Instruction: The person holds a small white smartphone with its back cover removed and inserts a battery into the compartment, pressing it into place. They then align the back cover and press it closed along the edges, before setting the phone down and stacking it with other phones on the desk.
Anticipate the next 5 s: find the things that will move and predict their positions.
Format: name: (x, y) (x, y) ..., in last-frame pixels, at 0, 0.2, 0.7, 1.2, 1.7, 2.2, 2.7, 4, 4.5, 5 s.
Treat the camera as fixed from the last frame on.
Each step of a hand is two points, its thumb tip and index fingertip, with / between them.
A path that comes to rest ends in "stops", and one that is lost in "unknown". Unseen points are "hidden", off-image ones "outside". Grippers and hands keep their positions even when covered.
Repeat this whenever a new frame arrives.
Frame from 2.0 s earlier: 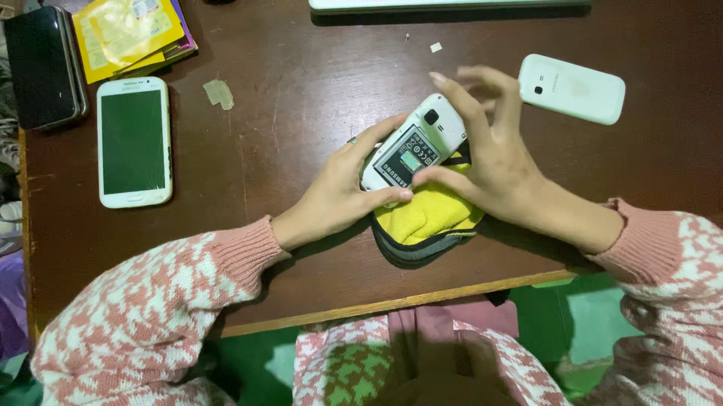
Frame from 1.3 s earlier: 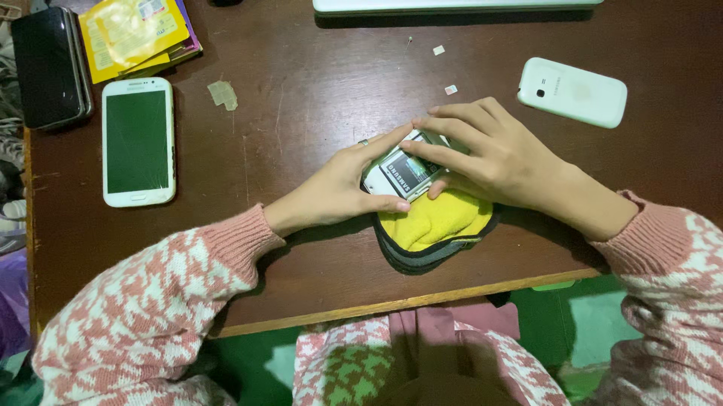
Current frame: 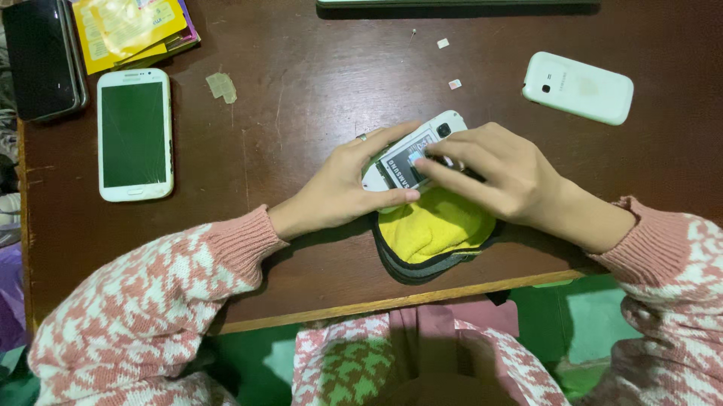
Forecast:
small white smartphone: (413, 157) (411, 164) (416, 143) (417, 143) (422, 147) (428, 159) (426, 159) (438, 183) (435, 179) (436, 189)
left hand: (414, 202)/(419, 126) (412, 190)/(418, 125) (388, 148)/(412, 110) (397, 160)/(412, 112) (402, 171)/(412, 116) (413, 189)/(420, 151) (412, 186)/(412, 159) (417, 210)/(413, 185) (419, 206)/(413, 178) (416, 212)/(415, 188)
right hand: (444, 178)/(421, 157) (434, 168)/(431, 140) (440, 165)/(432, 136) (437, 165)/(427, 136) (436, 160)/(464, 89) (442, 169)/(458, 126) (438, 176)/(456, 126) (438, 192)/(469, 160) (436, 191)/(458, 156) (434, 199)/(466, 169)

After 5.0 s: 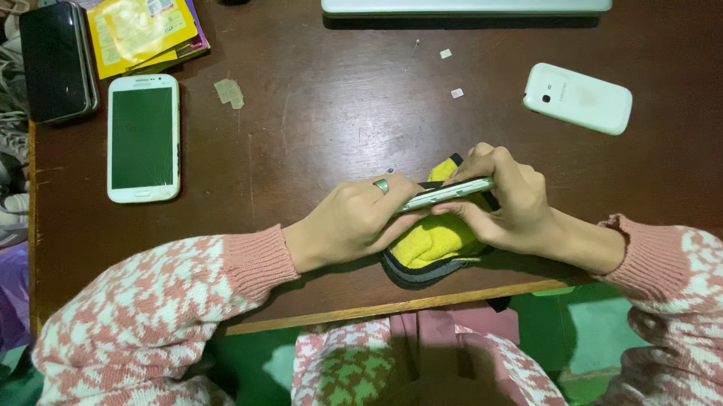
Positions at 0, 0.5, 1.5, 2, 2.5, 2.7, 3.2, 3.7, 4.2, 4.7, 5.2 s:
small white smartphone: (438, 196) (436, 185) (436, 183) (437, 187) (424, 145) (408, 123) (397, 112) (388, 106) (384, 111) stops
black Samsung phone battery: hidden hidden hidden hidden (414, 160) (400, 141) (391, 126) (383, 121) stops
left hand: (419, 218)/(417, 195) (421, 210)/(413, 185) (419, 207)/(415, 179) (418, 206)/(410, 188) (398, 163)/(408, 150) (382, 144)/(395, 134) (376, 130)/(388, 124) (378, 131)/(383, 113) (376, 130)/(382, 117) stops
right hand: (436, 206)/(467, 177) (437, 198)/(458, 160) (437, 199)/(455, 156) (437, 200)/(463, 167) (451, 177)/(492, 108) (456, 161)/(482, 100) (448, 160)/(453, 131) (507, 118)/(522, 80) (565, 157)/(586, 78) (564, 151)/(594, 81) (559, 130)/(598, 43)

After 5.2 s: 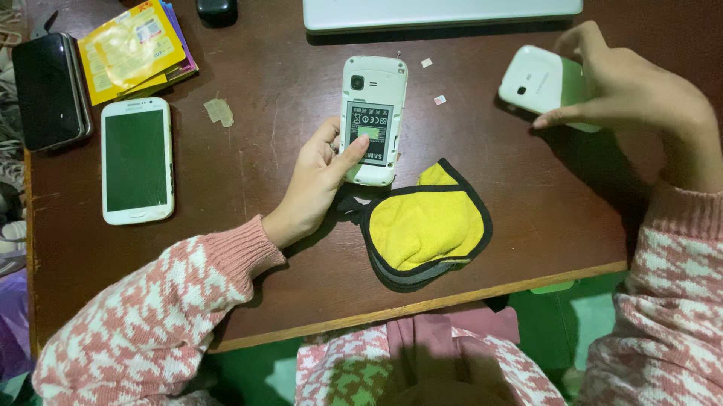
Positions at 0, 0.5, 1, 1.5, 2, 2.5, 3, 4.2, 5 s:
small white smartphone: (373, 121) (372, 116) (366, 117) (397, 129) (405, 140) (406, 149) (405, 151) (399, 164) (389, 145)
white phone back cover: (550, 89) (447, 97) (396, 122) (395, 131) (401, 145) (402, 155) (401, 157) (397, 170) (387, 149)
left hand: (363, 139)/(368, 130) (365, 138)/(367, 122) (361, 133)/(370, 105) (383, 163)/(387, 120) (383, 172)/(389, 131) (370, 180)/(389, 142) (364, 176)/(381, 139) (373, 171)/(380, 154) (381, 159)/(373, 139)
right hand: (543, 129)/(574, 44) (464, 110)/(463, 85) (411, 138)/(419, 117) (403, 153)/(411, 119) (404, 167)/(414, 119) (403, 172)/(421, 144) (403, 174)/(422, 145) (405, 182)/(408, 162) (400, 176)/(397, 151)

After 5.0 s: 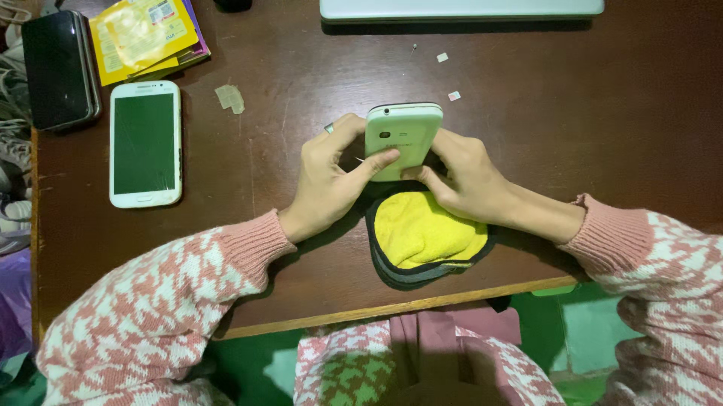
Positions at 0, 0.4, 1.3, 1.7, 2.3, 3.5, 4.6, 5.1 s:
small white smartphone: (401, 141) (399, 134) (413, 154) (419, 175) (418, 163) (411, 143) (418, 122) (419, 123)
white phone back cover: (401, 144) (399, 137) (411, 160) (419, 179) (418, 168) (409, 147) (418, 124) (419, 125)
left hand: (392, 154)/(385, 133) (390, 145)/(386, 130) (397, 172)/(393, 138) (386, 191)/(404, 160) (385, 183)/(399, 153) (395, 163)/(382, 148) (392, 158)/(385, 143) (395, 159)/(390, 142)
right hand: (410, 172)/(408, 147) (407, 168)/(405, 142) (440, 159)/(442, 129) (437, 170)/(452, 158) (428, 168)/(430, 156) (412, 180)/(413, 148) (411, 179)/(413, 141) (413, 175)/(412, 150)

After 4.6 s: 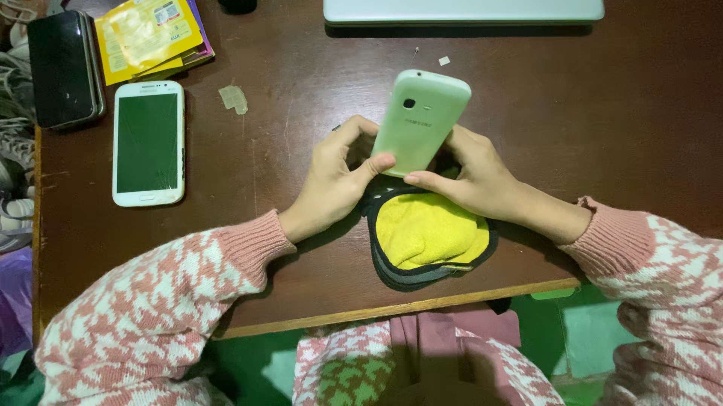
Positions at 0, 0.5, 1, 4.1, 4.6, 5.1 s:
small white smartphone: (419, 124) (421, 125) (395, 150) (392, 153) (394, 170) (388, 153)
white phone back cover: (419, 126) (421, 127) (396, 154) (392, 153) (394, 170) (388, 153)
left hand: (393, 159)/(386, 145) (396, 161)/(391, 144) (395, 177)/(392, 134) (396, 164)/(397, 147) (400, 178)/(397, 152) (390, 164)/(390, 143)
right hand: (412, 181)/(414, 143) (414, 177)/(413, 152) (405, 196)/(398, 166) outside unknown

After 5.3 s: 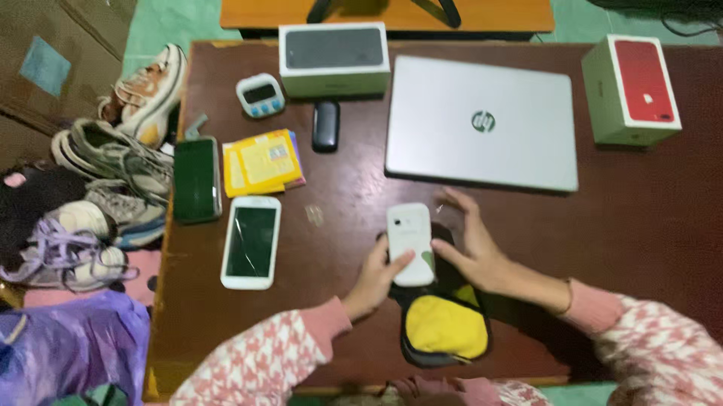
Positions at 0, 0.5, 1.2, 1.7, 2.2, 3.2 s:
small white smartphone: (410, 244) (420, 232) (419, 235) (413, 233) (407, 236) (337, 225)
white phone back cover: (410, 244) (420, 232) (419, 235) (413, 233) (407, 236) (337, 225)
left hand: (412, 251)/(413, 234) (424, 243)/(420, 232) (425, 253)/(418, 228) (420, 249)/(416, 238) (413, 246)/(406, 230) (334, 230)/(327, 212)
right hand: (436, 243)/(449, 193) (429, 252)/(425, 237) (425, 261)/(428, 242) (426, 264)/(431, 254) (420, 271)/(424, 258) (432, 303)/(422, 260)

